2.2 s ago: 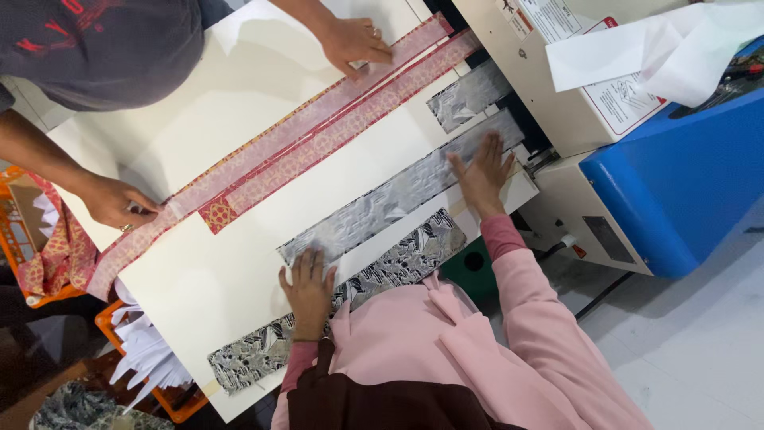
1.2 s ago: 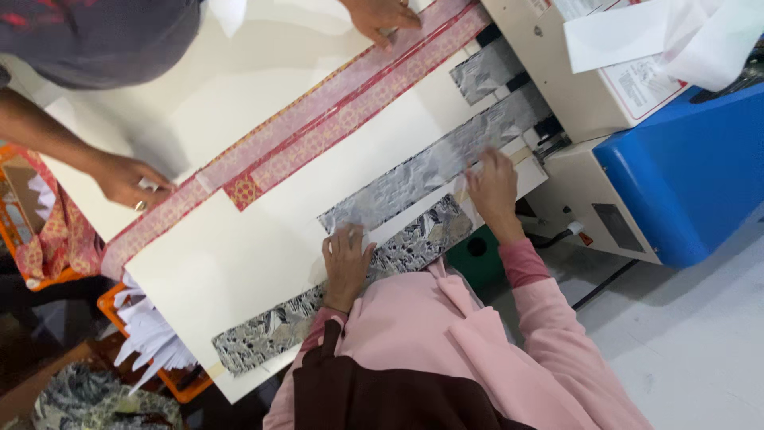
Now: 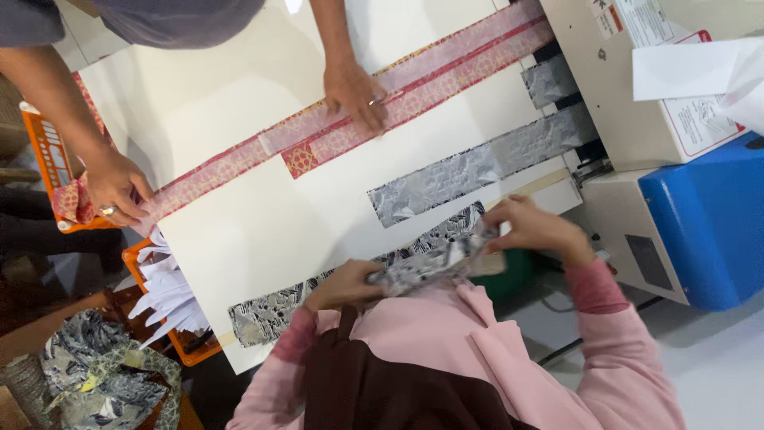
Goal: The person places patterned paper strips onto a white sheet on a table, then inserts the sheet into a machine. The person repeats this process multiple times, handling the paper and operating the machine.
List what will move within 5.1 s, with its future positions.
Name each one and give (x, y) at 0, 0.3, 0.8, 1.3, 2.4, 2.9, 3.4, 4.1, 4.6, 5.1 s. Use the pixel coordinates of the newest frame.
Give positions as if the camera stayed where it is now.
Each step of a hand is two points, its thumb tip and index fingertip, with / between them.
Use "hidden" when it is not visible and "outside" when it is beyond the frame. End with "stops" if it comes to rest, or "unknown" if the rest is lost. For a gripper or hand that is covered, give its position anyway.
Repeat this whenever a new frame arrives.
black and white patterned strip: (430, 263) (382, 247) (354, 259) (353, 205) (332, 206) (315, 206) (336, 182) stops
white translucent lining strip: (695, 69) (695, 69) (695, 69) (695, 69) (695, 69) (672, 122) (678, 114) outside (692, 51) outside
left hand: (380, 291)/(382, 275) (336, 295)/(347, 287) (286, 296)/(290, 278) (273, 259)/(265, 257) (232, 251)/(217, 246) (261, 235)/(234, 211) (489, 148)/(511, 109) outside/(703, 18) outside outside
right hand: (489, 250)/(488, 234) (453, 206)/(440, 178) (433, 205)/(435, 199) (449, 132)/(448, 121) (439, 125)/(445, 113) (597, 112)/(636, 98) (758, 71)/outside outside outside outside

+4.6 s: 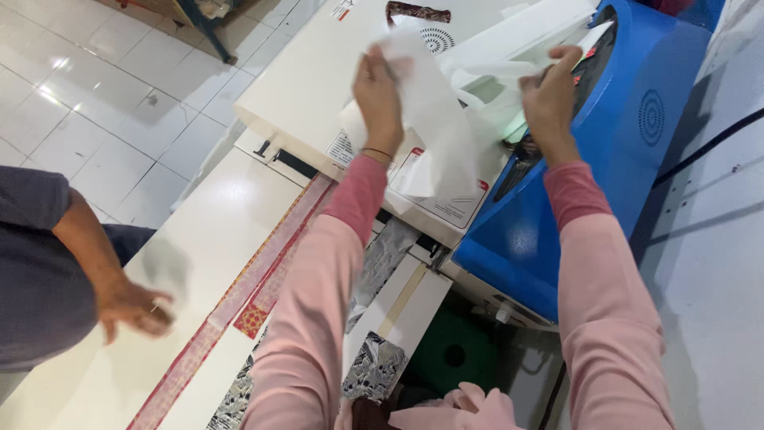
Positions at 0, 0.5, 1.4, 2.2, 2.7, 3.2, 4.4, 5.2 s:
black and white patterned strip: (242, 385) (242, 385) (242, 385) (242, 385) (242, 385) (212, 388) (304, 321) (345, 278)
white translucent lining strip: (436, 119) (402, 107) (288, 341) (292, 347) (297, 346) (300, 328) (325, 313) (345, 278)
left hand: (376, 41)/(392, 39) (381, 107)/(381, 85) outside outside outside outside (332, 405)/(309, 388) (381, 415)/(368, 400)
right hand: (521, 72)/(551, 46) (475, 34)/(477, 10) (371, 225)/(361, 214) (371, 220)/(374, 198) (385, 223)/(386, 197) (392, 204)/(391, 179) (376, 224)/(398, 192) (388, 298)/(384, 287)

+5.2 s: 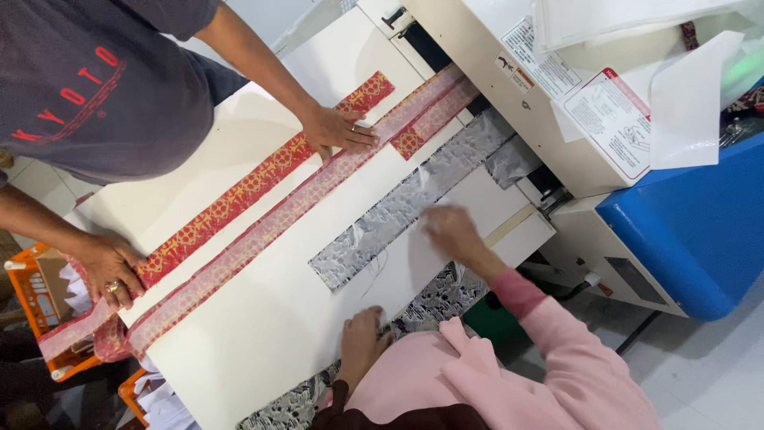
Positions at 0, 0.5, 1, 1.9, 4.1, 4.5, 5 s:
black and white patterned strip: (400, 325) (400, 325) (386, 339) (390, 273) (411, 327) stops
white translucent lining strip: (688, 107) (688, 107) (688, 107) (688, 107) outside (443, 228) (388, 276)
left hand: (388, 330)/(379, 313) (385, 329)/(384, 316) (395, 341)/(397, 327) (301, 327)/(288, 318) (492, 172)/(494, 110) (399, 230)/(393, 226) (325, 331)/(322, 325)
right hand: (427, 229)/(426, 217) (408, 329)/(398, 311) (433, 338)/(423, 324) (480, 174)/(479, 159) (675, 32)/(698, 15) (486, 221)/(485, 191) (474, 208)/(477, 189)

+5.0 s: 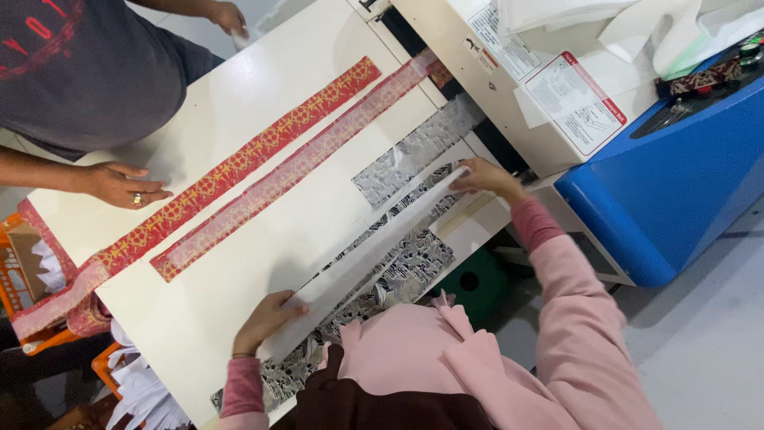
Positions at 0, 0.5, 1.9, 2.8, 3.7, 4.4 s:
black and white patterned strip: (370, 236) (370, 236) (370, 236) (320, 252) (387, 231) (408, 213)
white translucent lining strip: (368, 257) (373, 242) (364, 261) (375, 242) (395, 236) (411, 217)
left hand: (305, 308)/(302, 304) (302, 319)/(295, 316) (275, 337)/(265, 323) (283, 327)/(260, 325) (334, 327)/(322, 304) (363, 298)/(352, 273)
right hand: (451, 191)/(455, 173) (455, 172)/(466, 163) (464, 176)/(480, 157) (478, 167)/(491, 142) (430, 194)/(469, 172) (452, 164)/(497, 144)

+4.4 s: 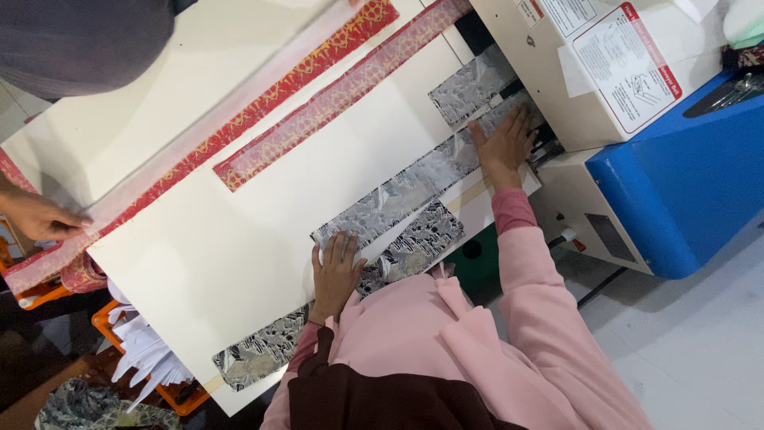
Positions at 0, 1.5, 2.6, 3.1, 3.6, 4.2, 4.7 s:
black and white patterned strip: (420, 182) (397, 203) stops
white translucent lining strip: (420, 182) (397, 203) stops
black and white patterned strip: (364, 278) (350, 289) (350, 286) (306, 224) (279, 217) (246, 231) (246, 231)
white translucent lining strip: hidden hidden hidden hidden (645, 42) (645, 42) (590, 32)
left hand: (363, 260)/(353, 235) (373, 284)/(367, 279) (363, 295)/(359, 278) (224, 277)/(223, 272) (205, 283)/(168, 284) (346, 191)/(346, 179) (481, 103)/(460, 111)
right hand: (467, 123)/(519, 103) (408, 266)/(386, 243) (408, 288)/(403, 279) (414, 159)/(416, 151) (382, 129)/(382, 104) (486, 98)/(491, 96) (621, 14)/outside

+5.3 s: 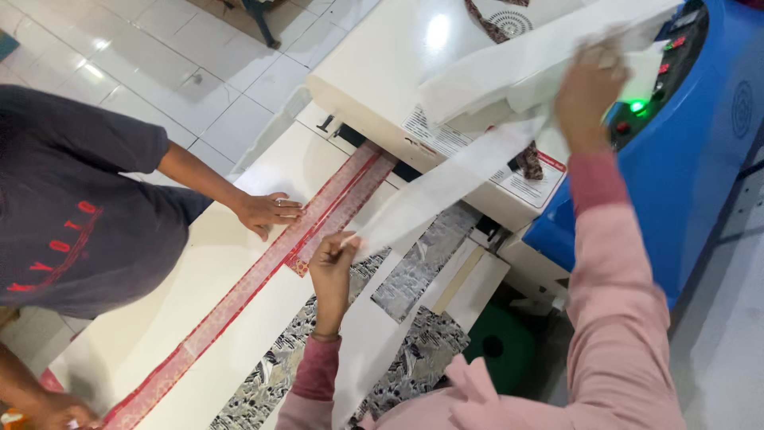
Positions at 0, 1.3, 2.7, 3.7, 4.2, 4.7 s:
black and white patterned strip: (286, 352) (286, 352) (286, 352) (278, 291) (269, 297) (331, 277)
white translucent lining strip: (448, 182) (332, 303) (339, 312) (339, 278) (339, 290) (361, 290)
left hand: (360, 238)/(354, 234) (253, 416)/(250, 416) (264, 425)/(251, 426) (283, 388)/(259, 393) (277, 406)/(260, 410) (328, 410)/(309, 397)
right hand: (563, 72)/(582, 35) (412, 216)/(409, 198) (422, 214)/(422, 188) (435, 180)/(435, 152) (432, 190)/(436, 173) (408, 243)/(423, 210)

